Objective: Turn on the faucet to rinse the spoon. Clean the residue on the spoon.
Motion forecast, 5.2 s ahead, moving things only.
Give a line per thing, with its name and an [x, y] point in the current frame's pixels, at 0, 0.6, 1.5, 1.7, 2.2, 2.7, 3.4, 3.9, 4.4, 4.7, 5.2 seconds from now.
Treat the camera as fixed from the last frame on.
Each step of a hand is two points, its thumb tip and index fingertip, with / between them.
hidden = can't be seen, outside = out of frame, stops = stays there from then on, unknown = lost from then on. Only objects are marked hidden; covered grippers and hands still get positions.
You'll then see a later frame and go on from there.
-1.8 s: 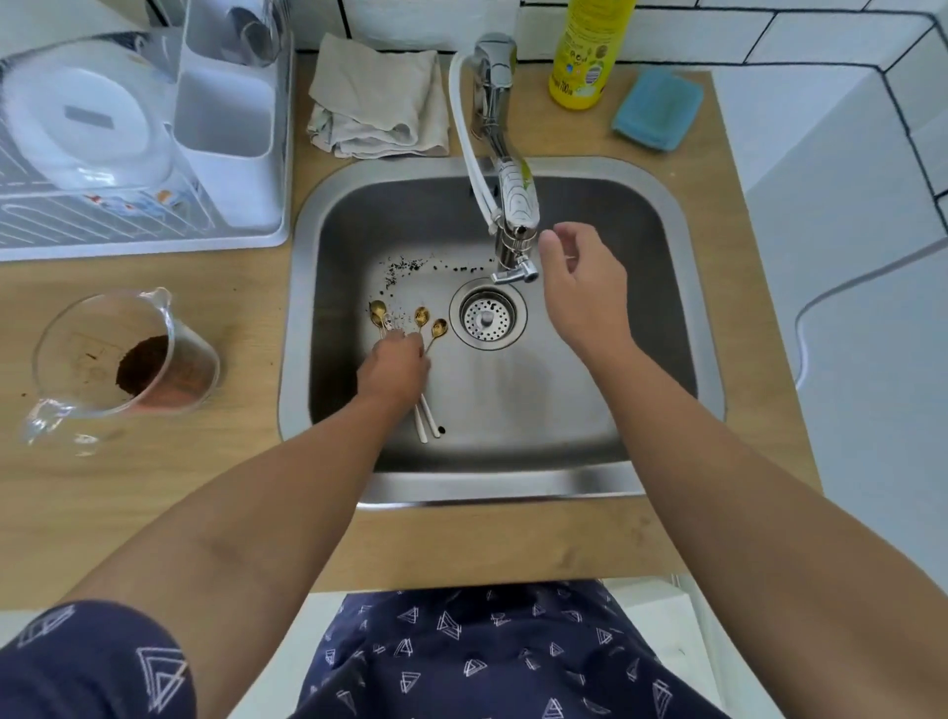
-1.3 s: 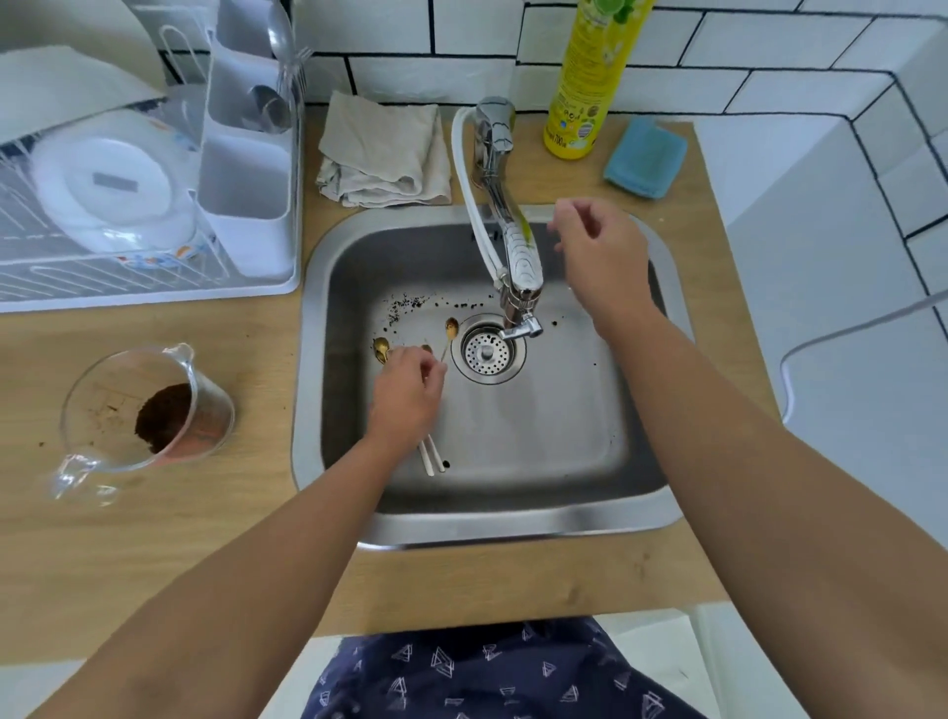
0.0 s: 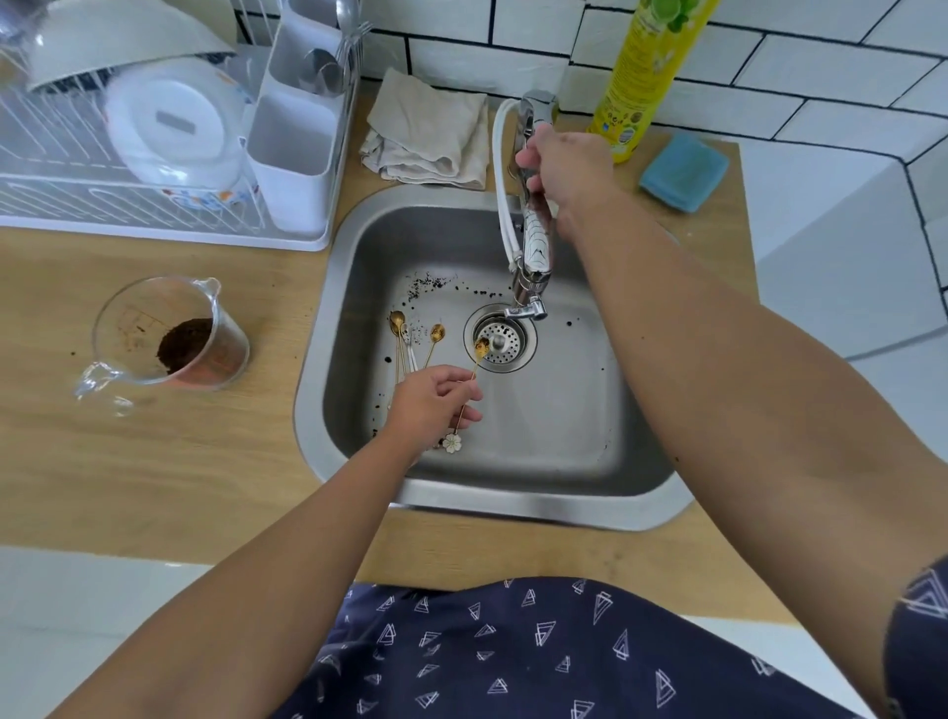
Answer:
gold spoon with flower-shaped end: [468, 393] [480, 392] [484, 388] [484, 386] [477, 388] [485, 385] [478, 385] [478, 379] [480, 382] [479, 383] [481, 372]
left hand: [473, 385]/[473, 378] [482, 385]/[484, 377] [488, 384]/[490, 375] [488, 383]/[492, 372] [479, 379]/[485, 369] [482, 379]/[494, 381] [475, 369]/[491, 380] [475, 368]/[491, 376] [478, 370]/[494, 380] [475, 369]/[493, 378] [486, 371]/[493, 373]
right hand: [543, 130]/[525, 149] [548, 124]/[530, 145] [519, 323]/[521, 320] [482, 348]/[481, 343] [498, 340]/[482, 334] [489, 343]/[486, 339] [481, 341]/[480, 333] [491, 335]/[479, 334] [496, 328]/[483, 340] [494, 331]/[481, 338] [503, 324]/[491, 331]

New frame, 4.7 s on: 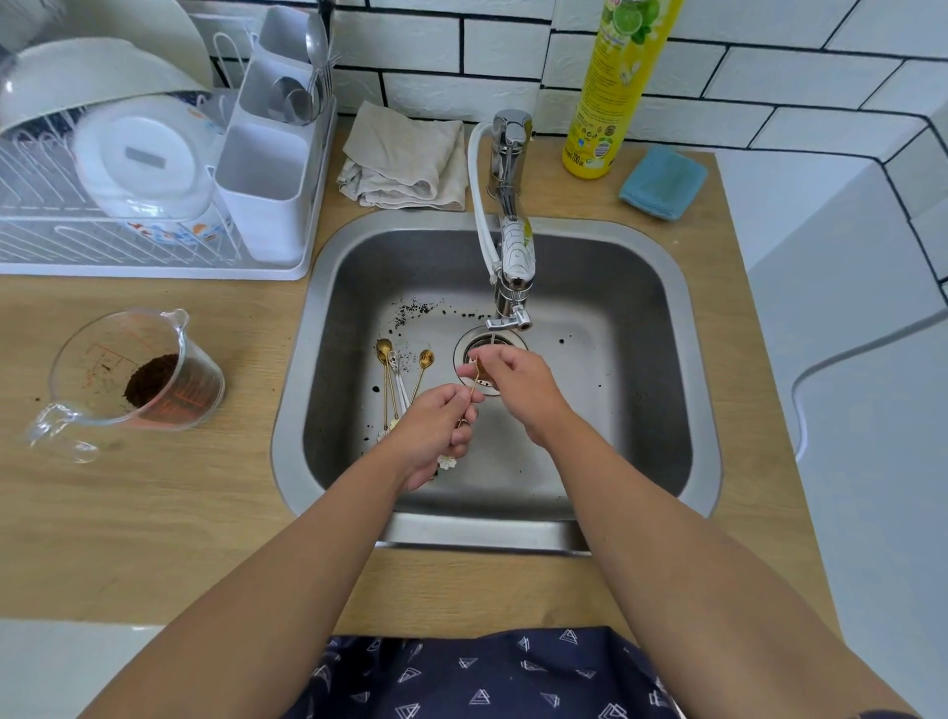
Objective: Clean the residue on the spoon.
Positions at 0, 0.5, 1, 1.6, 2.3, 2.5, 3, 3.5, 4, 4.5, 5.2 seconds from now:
gold spoon with flower-shaped end: [470, 406] [471, 395] [466, 403] [514, 356] [464, 398] [464, 412] [459, 413] [460, 414] [457, 400] [457, 400] [527, 343]
left hand: [465, 392]/[484, 400] [476, 393]/[484, 396] [468, 395]/[471, 414] [502, 361]/[508, 356] [458, 425]/[464, 431] [457, 432]/[457, 449] [454, 430]/[447, 450] [451, 431]/[451, 453] [445, 410]/[439, 433] [451, 394]/[437, 433] [494, 353]/[497, 343]
right hand: [483, 351]/[469, 360] [492, 344]/[479, 351] [483, 346]/[475, 355] [559, 319]/[547, 323] [473, 354]/[476, 350] [485, 359]/[474, 365] [483, 371]/[471, 363] [485, 367]/[473, 361] [480, 346]/[470, 354] [480, 346]/[473, 360] [557, 325]/[566, 332]

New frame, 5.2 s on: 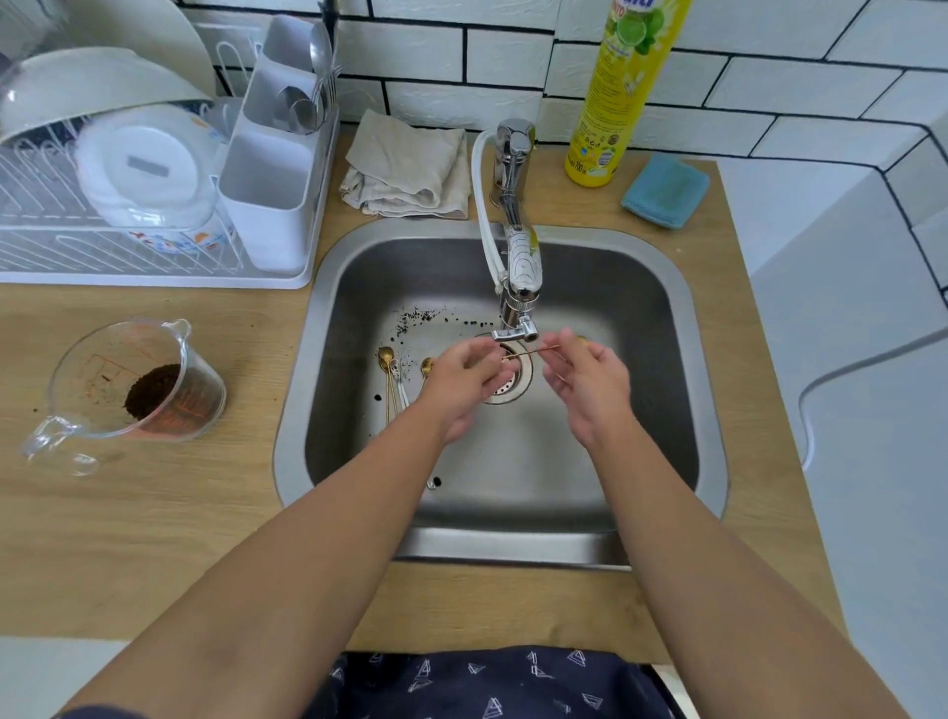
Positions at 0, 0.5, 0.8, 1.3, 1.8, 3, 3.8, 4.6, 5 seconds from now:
gold spoon with flower-shaped end: [530, 351] [505, 369] [464, 413] [470, 401] [471, 416] [479, 398] [532, 367] [540, 354] [529, 362]
left hand: [497, 361]/[500, 351] [489, 383]/[496, 402] [465, 424]/[467, 426] [466, 415]/[470, 425] [463, 430]/[467, 441] [491, 380]/[500, 398] [493, 355]/[503, 378] [488, 361]/[503, 357] [491, 353]/[506, 386]
right hand: [560, 333]/[570, 341] [509, 350]/[532, 342] [461, 390]/[495, 345] [460, 395]/[499, 363] [498, 362]/[487, 366] [495, 358]/[495, 365] [578, 344]/[569, 350] [574, 338]/[570, 327] [570, 337]/[563, 350]

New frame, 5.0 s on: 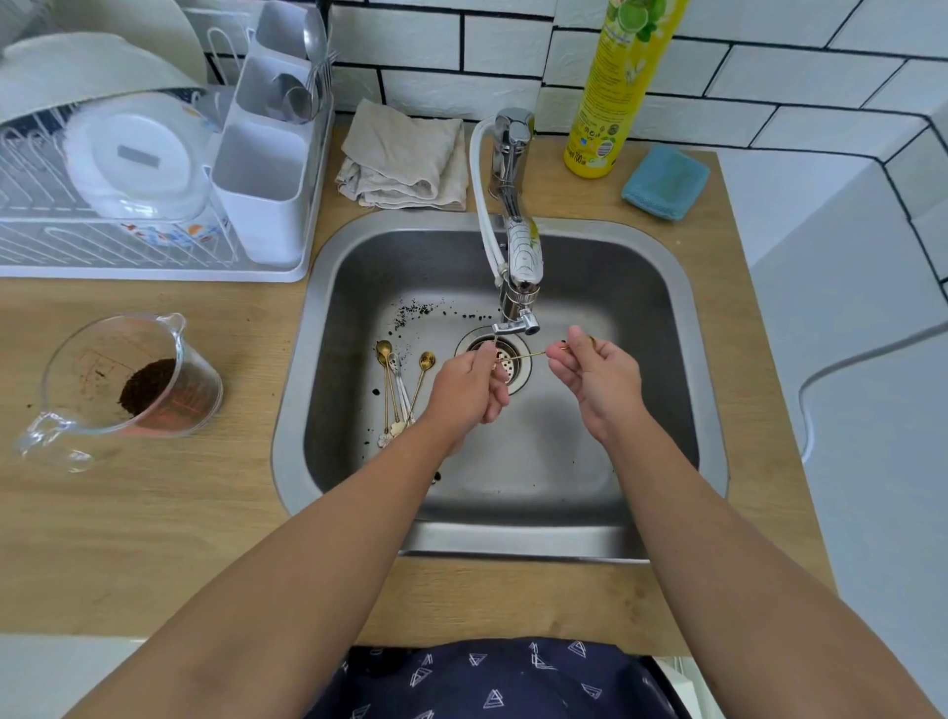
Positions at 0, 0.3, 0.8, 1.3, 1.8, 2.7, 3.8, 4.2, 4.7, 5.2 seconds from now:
gold spoon with flower-shaped end: [529, 356] [534, 362] [483, 379] [492, 376] [491, 375] [490, 379] [468, 409] [469, 400] [529, 336] [557, 378]
left hand: [491, 346]/[506, 380] [504, 362]/[508, 379] [466, 393]/[477, 409] [472, 396]/[479, 402] [471, 395]/[477, 401] [466, 404]/[467, 407] [460, 444]/[464, 449] [463, 410]/[457, 443] [502, 368]/[503, 369] [515, 420]/[483, 405]
right hand: [570, 331]/[563, 343] [567, 335]/[560, 345] [488, 345]/[486, 357] [489, 363]/[490, 366] [500, 350]/[501, 350] [471, 385]/[467, 388] [487, 354]/[477, 356] [498, 340]/[489, 341] [527, 335]/[518, 329] [546, 337]/[535, 345]

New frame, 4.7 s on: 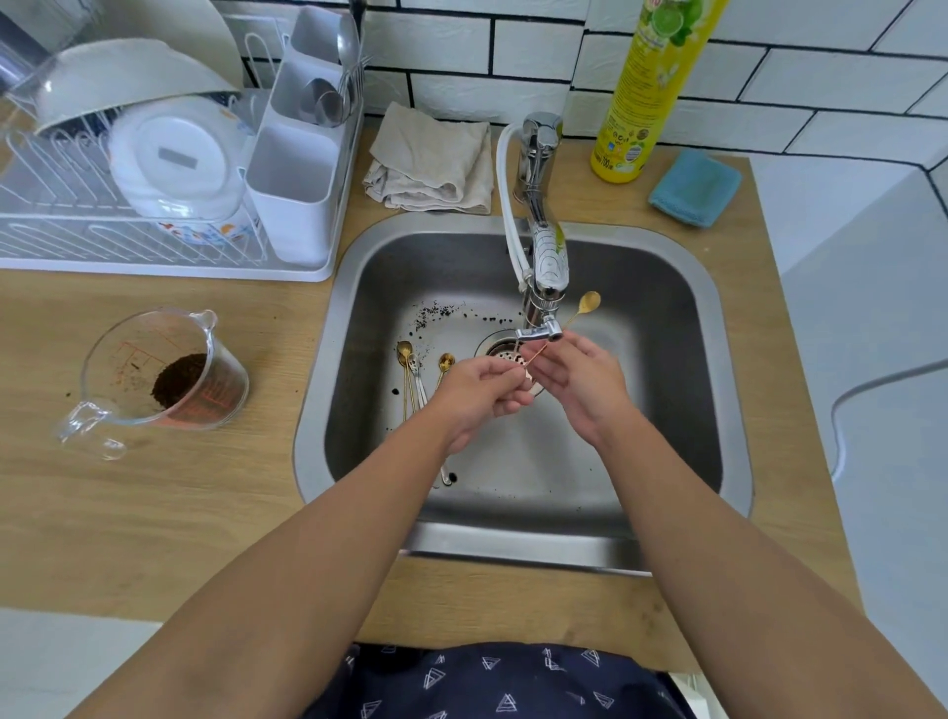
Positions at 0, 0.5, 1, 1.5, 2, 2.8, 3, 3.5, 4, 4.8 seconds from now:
gold spoon with flower-shaped end: [551, 341] [578, 385] [576, 393] [551, 387] [549, 387] [542, 385] [540, 387] [541, 385] [535, 390] [549, 380]
gold spoon with flower-shaped end: [436, 391] [436, 391] [441, 397] [490, 411] [491, 415] [491, 416] [494, 413] [483, 403] [489, 404] [499, 395]
left hand: [523, 373]/[524, 374] [534, 425]/[502, 409] [426, 400]/[429, 398] [494, 411]/[492, 423] [501, 407]/[498, 424] [494, 405]/[499, 424] [494, 406]/[500, 427] [484, 396]/[491, 420] [493, 400]/[498, 424] [490, 398]/[496, 412]
right hand: [548, 340]/[540, 334] [568, 343]/[557, 351] [565, 351]/[546, 353] [524, 350]/[510, 362] [499, 372]/[505, 361] [511, 361]/[499, 370] [520, 354]/[501, 373] [507, 363]/[492, 370] [516, 358]/[497, 381] [527, 353]/[516, 362]

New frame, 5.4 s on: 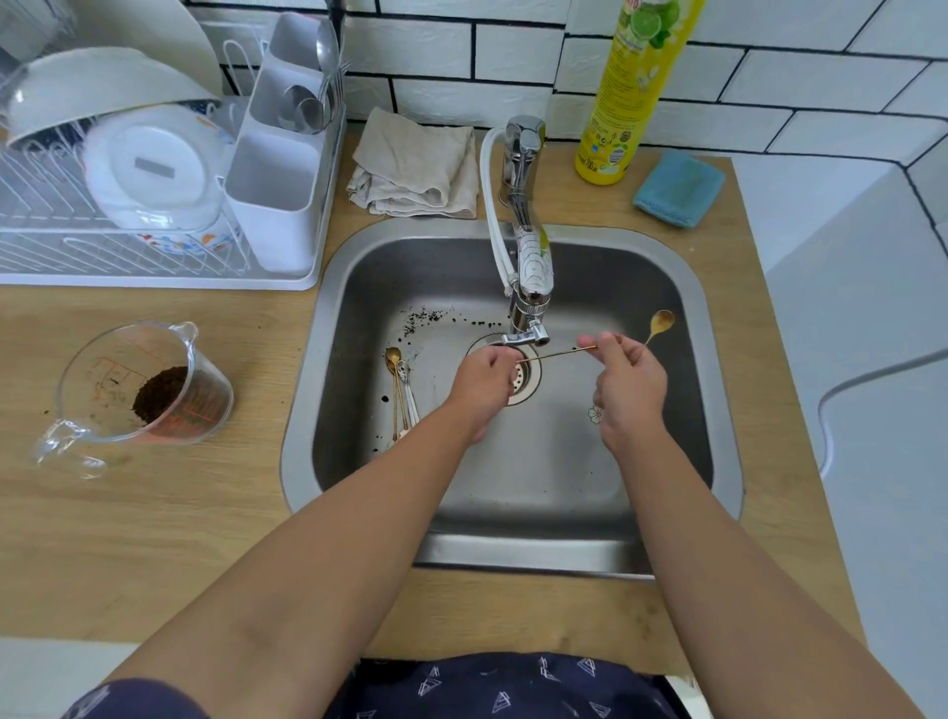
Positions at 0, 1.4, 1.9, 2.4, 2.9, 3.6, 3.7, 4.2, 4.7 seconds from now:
gold spoon with flower-shaped end: [630, 366] [559, 375] [519, 399] [543, 378] [523, 394] [536, 374] [535, 376] [536, 375] [534, 391]
gold spoon with flower-shaped end: [555, 354] [502, 379] [487, 388] [492, 386] [482, 393] [478, 405] [479, 400] [478, 405] [480, 409]
left hand: [511, 360]/[526, 363] [486, 399]/[487, 397] [474, 405]/[475, 404] [479, 395]/[488, 403] [473, 404]/[483, 415] [471, 417]/[486, 430] [472, 414]/[486, 429] [472, 418]/[485, 433] [464, 422]/[481, 430]
right hand: [607, 337]/[602, 343] [522, 349]/[511, 359] [473, 390]/[474, 391] [501, 354]/[499, 364] [483, 374]/[480, 383] [511, 349]/[499, 355] [494, 357]/[493, 357] [514, 348]/[496, 357] [491, 371]/[496, 361]

